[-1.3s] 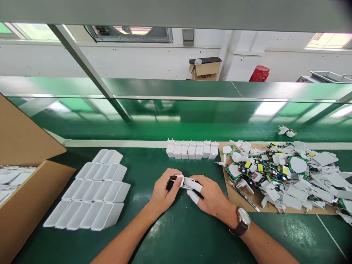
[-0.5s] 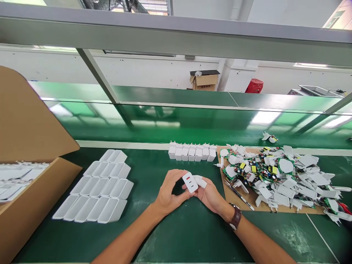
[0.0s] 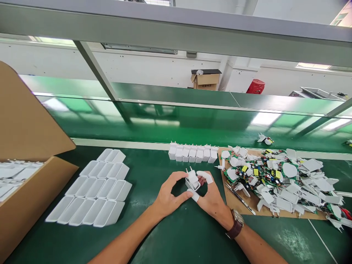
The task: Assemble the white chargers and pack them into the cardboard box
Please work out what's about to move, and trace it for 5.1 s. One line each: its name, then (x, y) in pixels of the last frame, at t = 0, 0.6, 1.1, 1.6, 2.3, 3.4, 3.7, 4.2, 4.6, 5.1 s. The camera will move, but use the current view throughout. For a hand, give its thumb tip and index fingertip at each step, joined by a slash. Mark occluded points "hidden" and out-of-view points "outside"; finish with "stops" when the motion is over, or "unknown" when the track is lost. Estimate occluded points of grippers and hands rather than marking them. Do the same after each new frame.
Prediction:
white charger with plug: (193, 181) (191, 186) (191, 186) (165, 149) (166, 153) stops
white charger shell: (122, 172) (122, 172) (122, 172) hidden hidden (178, 185) (179, 185) (180, 183) (179, 180) (180, 180)
circuit board with white plug cap: (266, 139) (266, 139) (266, 139) (266, 139) (266, 139) (266, 139) (266, 139) (214, 124) (196, 201) (197, 187)
left hand: (191, 193)/(188, 176) (191, 192)/(194, 187) (190, 195)/(196, 189) (166, 155)/(166, 152) (175, 154)/(176, 134) (186, 189)/(181, 188) (182, 198)/(184, 182) (179, 193)/(183, 180) (180, 190)/(180, 168) (183, 193)/(182, 169)
right hand: (192, 190)/(196, 173) (188, 198)/(191, 170) (188, 199)/(192, 170) (189, 198)/(190, 173) (191, 197)/(189, 175) (226, 156)/(222, 145) (223, 139)/(225, 136) (216, 131)/(216, 126) (211, 195)/(191, 190) (201, 194)/(196, 186)

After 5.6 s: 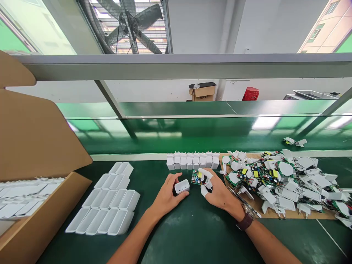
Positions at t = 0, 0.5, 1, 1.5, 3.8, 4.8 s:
white charger shell: (182, 187) (185, 185) (186, 186) (187, 187) hidden (193, 189)
circuit board with white plug cap: (199, 178) (202, 178) (199, 181) (199, 181) (147, 203) (192, 179)
left hand: (185, 192)/(182, 174) (186, 191)/(187, 174) (184, 191)/(189, 177) (185, 191)/(189, 177) (191, 195)/(187, 168) (187, 189)/(187, 178)
right hand: (206, 186)/(198, 170) (206, 190)/(202, 174) (205, 194)/(196, 177) (205, 194)/(196, 178) (181, 199)/(175, 188) (197, 194)/(190, 187)

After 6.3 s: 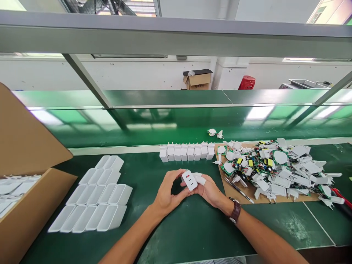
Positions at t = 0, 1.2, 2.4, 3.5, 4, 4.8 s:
white charger shell: (190, 180) (190, 176) (184, 179) (194, 175) stops
circuit board with white plug cap: hidden (190, 170) (179, 171) (194, 163) (193, 165) (192, 169)
circuit board with white plug cap: (215, 133) (215, 133) (210, 127) (239, 149) stops
left hand: (187, 186)/(183, 170) (190, 191)/(178, 163) (214, 128)/(210, 120) (196, 184)/(191, 167) (197, 189)/(189, 167) (195, 181)/(188, 172)
right hand: (193, 176)/(185, 178) (195, 181)/(186, 175) (184, 188)/(187, 185) (199, 173)/(194, 169) (197, 174)/(189, 178) (197, 184)/(193, 169)

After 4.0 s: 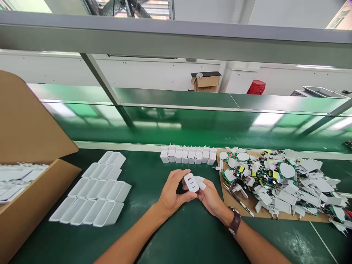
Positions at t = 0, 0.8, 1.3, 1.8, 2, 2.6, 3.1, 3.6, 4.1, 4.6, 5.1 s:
white charger shell: (191, 183) (192, 180) (191, 181) (190, 184) (186, 182) (158, 153) stops
circuit board with white plug cap: (193, 170) (191, 173) (190, 174) (190, 177) (187, 176) hidden hidden hidden hidden hidden hidden
white charger shell: (119, 159) (119, 159) (119, 159) (119, 159) (119, 159) (119, 159) (117, 158) (129, 148) (176, 185) (176, 184) (175, 179)
circuit board with white plug cap: (242, 157) (242, 157) (242, 157) (242, 157) (242, 157) (242, 157) (242, 157) (242, 157) (242, 157) (252, 147) (193, 185)
left hand: (194, 196)/(188, 171) (193, 187)/(187, 176) (190, 184)/(190, 181) (191, 192)/(192, 187) (187, 190)/(184, 186) (161, 159)/(155, 158) (117, 153)/(110, 156) (133, 150)/(131, 154) (184, 184)/(177, 189) (182, 194)/(179, 184) (179, 188)/(179, 177)
right hand: (195, 180)/(188, 182) (195, 190)/(193, 174) (192, 191)/(192, 173) (189, 193)/(189, 172) (190, 193)/(192, 169) (193, 190)/(189, 173) (191, 188)/(189, 173) (192, 189)/(190, 177) (229, 177)/(225, 173) (250, 157)/(246, 148) (194, 182)/(191, 185)

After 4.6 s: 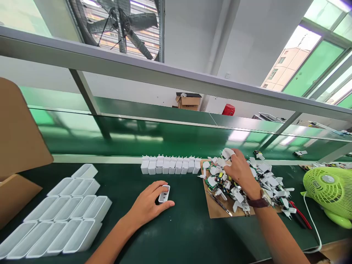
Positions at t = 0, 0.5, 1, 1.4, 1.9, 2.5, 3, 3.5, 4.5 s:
white charger shell: (164, 194) (163, 189) (164, 189) (168, 190) (173, 195) (169, 190) (170, 190) (170, 189) (177, 191)
circuit board with white plug cap: (227, 155) (180, 194) (180, 195) (183, 185) (186, 180) (178, 189) (179, 188) (178, 188) (168, 189)
left hand: (171, 201)/(167, 193) (167, 196)/(167, 186) (163, 200)/(166, 176) (169, 201)/(166, 176) (175, 203)/(176, 184) (171, 193)/(174, 178) (171, 194)/(175, 179) (172, 194)/(175, 179) (171, 192)/(167, 172)
right hand: (226, 163)/(223, 156) (181, 189)/(179, 193) (188, 199)/(179, 185) (191, 189)/(186, 175) (193, 187)/(193, 172) (188, 198)/(183, 179) (187, 197)/(183, 178) (187, 198)/(183, 178) (181, 196)/(176, 187)

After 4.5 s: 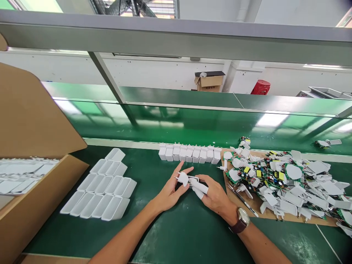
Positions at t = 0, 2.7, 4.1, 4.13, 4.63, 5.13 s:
circuit board with white plug cap: (185, 179) hidden (187, 176) (187, 176) (186, 174) (198, 171)
left hand: (186, 184)/(183, 161) (280, 158)/(267, 150) (191, 181)/(187, 167) (190, 180)/(187, 167) (186, 177)/(184, 166) (198, 192)/(190, 167)
right hand: (198, 188)/(192, 179) (184, 196)/(187, 186) (198, 187)/(191, 176) (198, 187)/(192, 176) (197, 187)/(192, 176) (200, 179)/(193, 176)

